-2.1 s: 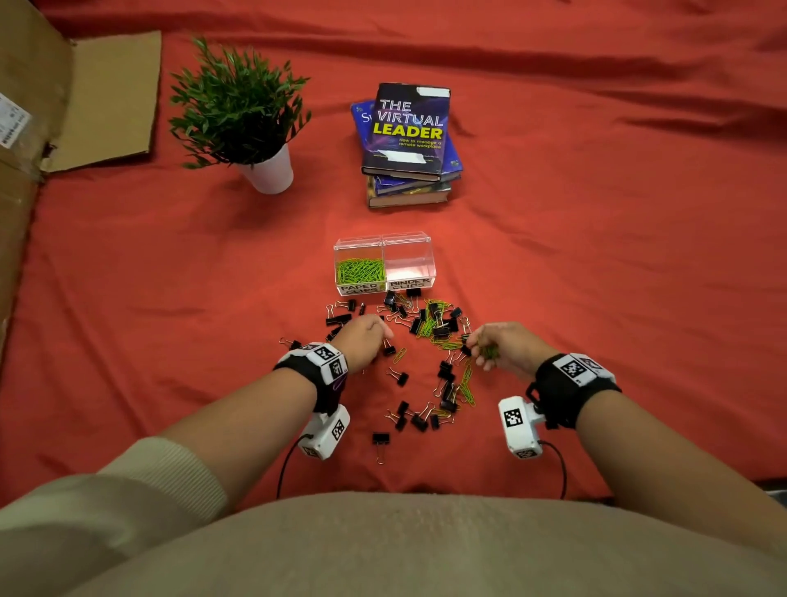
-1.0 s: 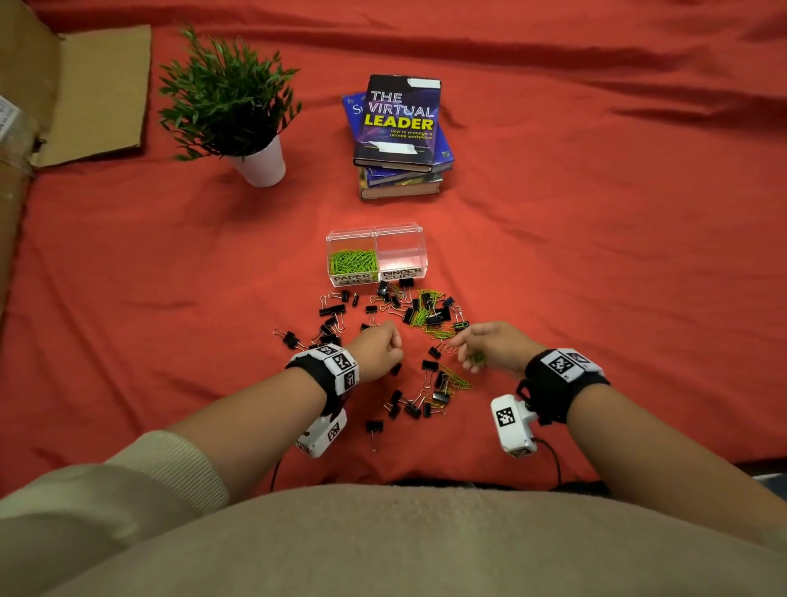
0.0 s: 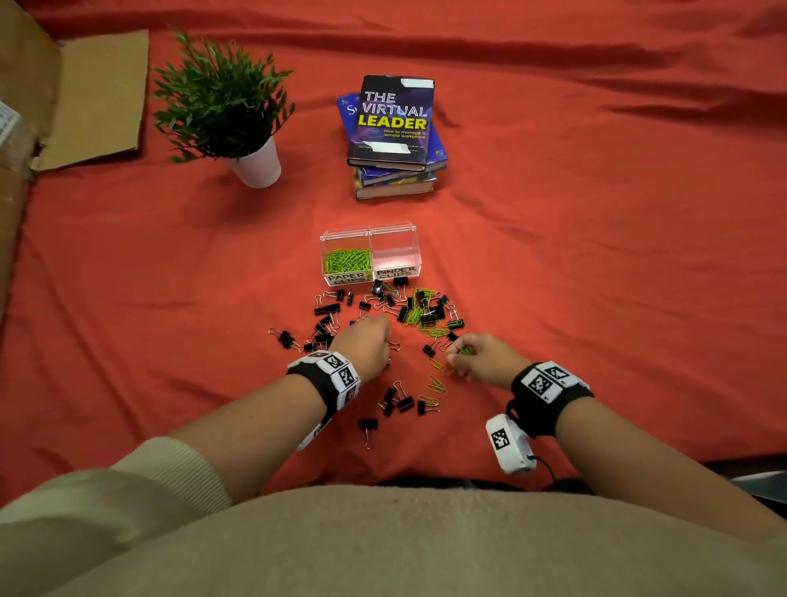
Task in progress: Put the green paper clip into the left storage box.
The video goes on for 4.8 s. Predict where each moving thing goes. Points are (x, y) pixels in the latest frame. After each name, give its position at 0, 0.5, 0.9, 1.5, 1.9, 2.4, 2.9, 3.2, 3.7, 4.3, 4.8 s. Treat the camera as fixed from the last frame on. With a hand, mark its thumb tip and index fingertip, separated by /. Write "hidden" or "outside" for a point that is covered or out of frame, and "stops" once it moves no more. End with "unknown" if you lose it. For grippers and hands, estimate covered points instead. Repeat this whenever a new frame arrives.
bunch of green paper clips: (466, 351) (481, 360) hidden hidden hidden hidden (469, 327) (467, 321) (418, 285) (355, 241) hidden
left hand: (382, 340)/(386, 336) (426, 382)/(431, 366) (421, 381)/(422, 367) (377, 299)/(375, 301) (350, 261)/(354, 255) (427, 389)/(429, 382) (426, 392)/(427, 380) (401, 323)/(409, 328) (403, 318)/(405, 305) (365, 333)/(364, 326) (338, 269)/(337, 261)
right hand: (449, 358)/(448, 359) (464, 346)/(463, 351) (458, 350)/(456, 347) (460, 355)/(457, 351) (451, 363)/(453, 361) (454, 356)/(458, 363) (462, 318)/(447, 303) (464, 308)/(456, 312) (447, 331)/(448, 336) (359, 246)/(348, 250) (421, 247)/(412, 251)

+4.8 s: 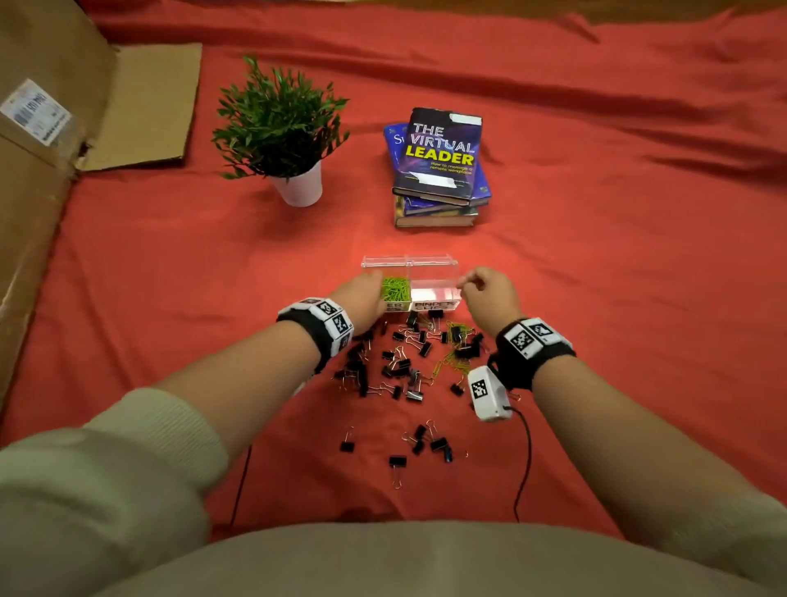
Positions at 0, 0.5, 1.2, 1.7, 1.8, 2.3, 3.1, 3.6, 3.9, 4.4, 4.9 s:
left hand: (380, 298)/(379, 290) (408, 304)/(409, 295) (410, 357)/(409, 350) (408, 334)/(423, 322) (407, 334)/(419, 326) (410, 335)/(425, 324) (433, 346)/(437, 337) (460, 336)/(450, 353) (421, 318)/(414, 334) (444, 360)/(443, 347) (436, 359)/(441, 355)
right hand: (466, 284)/(456, 288) (472, 355)/(471, 364) (458, 345)/(462, 341) (470, 347)/(475, 352) (472, 345)/(476, 353) (483, 347)/(476, 342) (488, 352)/(475, 347) (471, 348)/(461, 345) (476, 343)/(465, 342) (477, 321)/(467, 321) (457, 340)/(457, 332)

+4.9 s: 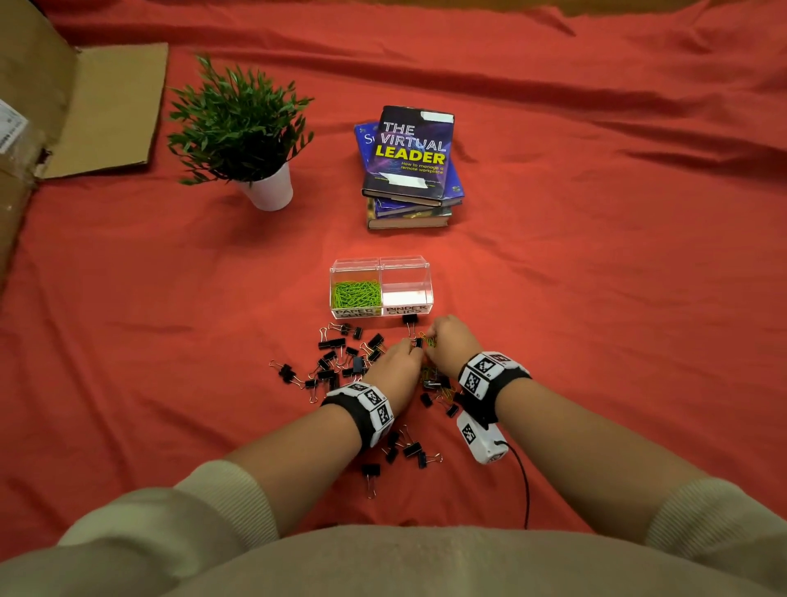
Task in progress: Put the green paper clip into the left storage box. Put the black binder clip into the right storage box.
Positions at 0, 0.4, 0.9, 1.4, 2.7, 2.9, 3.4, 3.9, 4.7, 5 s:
black binder clip: hidden hidden hidden hidden hidden hidden (440, 382) (452, 357) (455, 341) (453, 339)
left hand: (409, 365)/(415, 361) (399, 374)/(410, 365) (345, 314)/(345, 317) (359, 286)/(356, 275) (367, 345)/(365, 344) (380, 346)/(373, 337) (390, 342)/(392, 342) (416, 382)/(412, 374) (400, 352)/(420, 371) (416, 351)/(428, 367)
right hand: (431, 345)/(431, 336) (427, 355)/(425, 345) (363, 292)/(351, 287) (439, 334)/(432, 335) (425, 350)/(430, 359) (423, 352)/(427, 357) (429, 366)/(437, 363) (457, 338)/(457, 342) (461, 352)/(459, 341) (447, 391)/(449, 382)

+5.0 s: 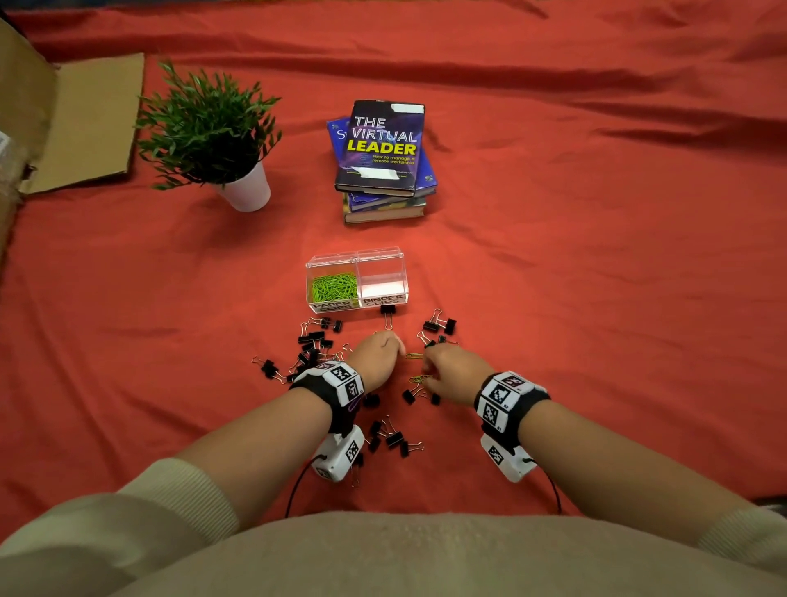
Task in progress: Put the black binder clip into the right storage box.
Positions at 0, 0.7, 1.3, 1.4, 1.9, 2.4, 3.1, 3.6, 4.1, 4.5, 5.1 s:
green paper clip: (414, 356) (441, 353) hidden hidden hidden hidden hidden hidden hidden hidden hidden
bunch of black binder clips: hidden hidden hidden hidden hidden hidden hidden (322, 362) (364, 298) (367, 292) (372, 283)
black binder clip: hidden hidden hidden hidden hidden hidden hidden hidden (418, 340) (414, 297) hidden
left hand: (393, 340)/(404, 354) (414, 355)/(414, 347) (328, 329)/(332, 326) (312, 312)/(317, 309) (331, 284)/(343, 282) (337, 373)/(340, 353) (318, 367)/(317, 346) (318, 369)/(320, 353) (371, 304)/(369, 294) (377, 287)/(387, 277) (368, 349)/(381, 332)
right hand: (426, 377)/(428, 369) (448, 359)/(447, 355) (338, 269)/(344, 280) (336, 276)/(333, 279) (384, 347)/(380, 337) (358, 390)/(355, 372) (366, 314)/(365, 311) (413, 279)/(407, 271) (418, 348)/(415, 340) (415, 309)/(410, 297) (400, 292)/(388, 290)

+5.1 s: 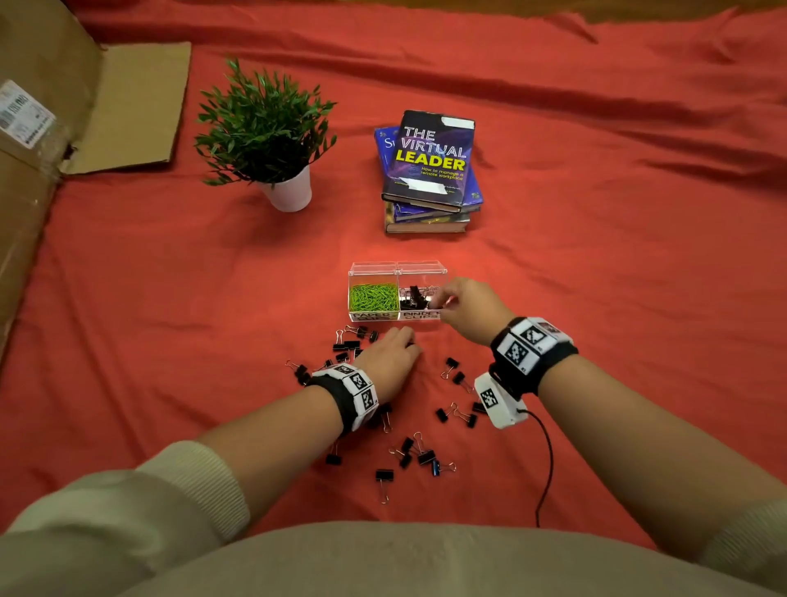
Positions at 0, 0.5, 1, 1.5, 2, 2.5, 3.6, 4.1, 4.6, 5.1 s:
bunch of black binder clips: hidden hidden (392, 388) (393, 393) (399, 393) (409, 348) hidden hidden hidden hidden
bunch of black binder clips: hidden hidden hidden hidden (490, 387) (467, 413) hidden hidden hidden hidden
black binder clip: (441, 415) (441, 415) (441, 415) (441, 415) (441, 415) (441, 415) (441, 415) (461, 412) (459, 421) (383, 365)
left hand: (406, 363)/(419, 347) (395, 358)/(398, 346) (380, 384)/(389, 373) (393, 392)/(388, 374) (404, 395)/(397, 380) (418, 356)/(420, 341) (436, 419)/(443, 406) (398, 387)/(410, 366) (382, 390)/(383, 382) (363, 379)/(370, 374)
right hand: (446, 310)/(433, 306) (460, 385)/(449, 379) (436, 315)/(435, 319) (440, 363)/(429, 356) (482, 390)/(482, 375) (474, 420)/(461, 405) (453, 343)/(442, 341) (458, 420)/(453, 407) (464, 422)/(451, 414) (395, 359)/(386, 360)

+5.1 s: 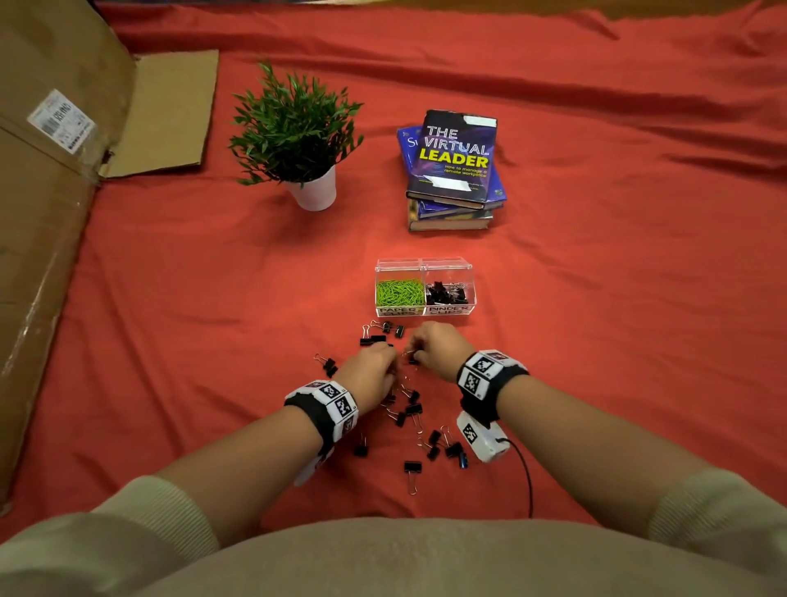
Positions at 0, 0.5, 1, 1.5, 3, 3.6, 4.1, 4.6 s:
black binder clip: (412, 357) (426, 356) (477, 278) hidden hidden hidden hidden hidden
bunch of black binder clips: (392, 368) (412, 297) hidden hidden hidden hidden hidden hidden
black binder clip: hidden hidden hidden hidden (478, 438) (479, 440) (467, 417) (470, 415)
left hand: (390, 371)/(396, 367) (423, 300)/(423, 296) (442, 286)/(450, 280) (425, 382)/(430, 365) (407, 393)/(407, 385) (410, 379)/(400, 385) (398, 392)/(394, 394) (398, 417)/(395, 402)
right hand: (421, 353)/(412, 354) (425, 361)/(418, 356) (471, 290)/(467, 283) (453, 380)/(448, 380) (450, 413)/(441, 402) (476, 428)/(473, 421) (469, 417)/(461, 408) (466, 421)/(460, 410)

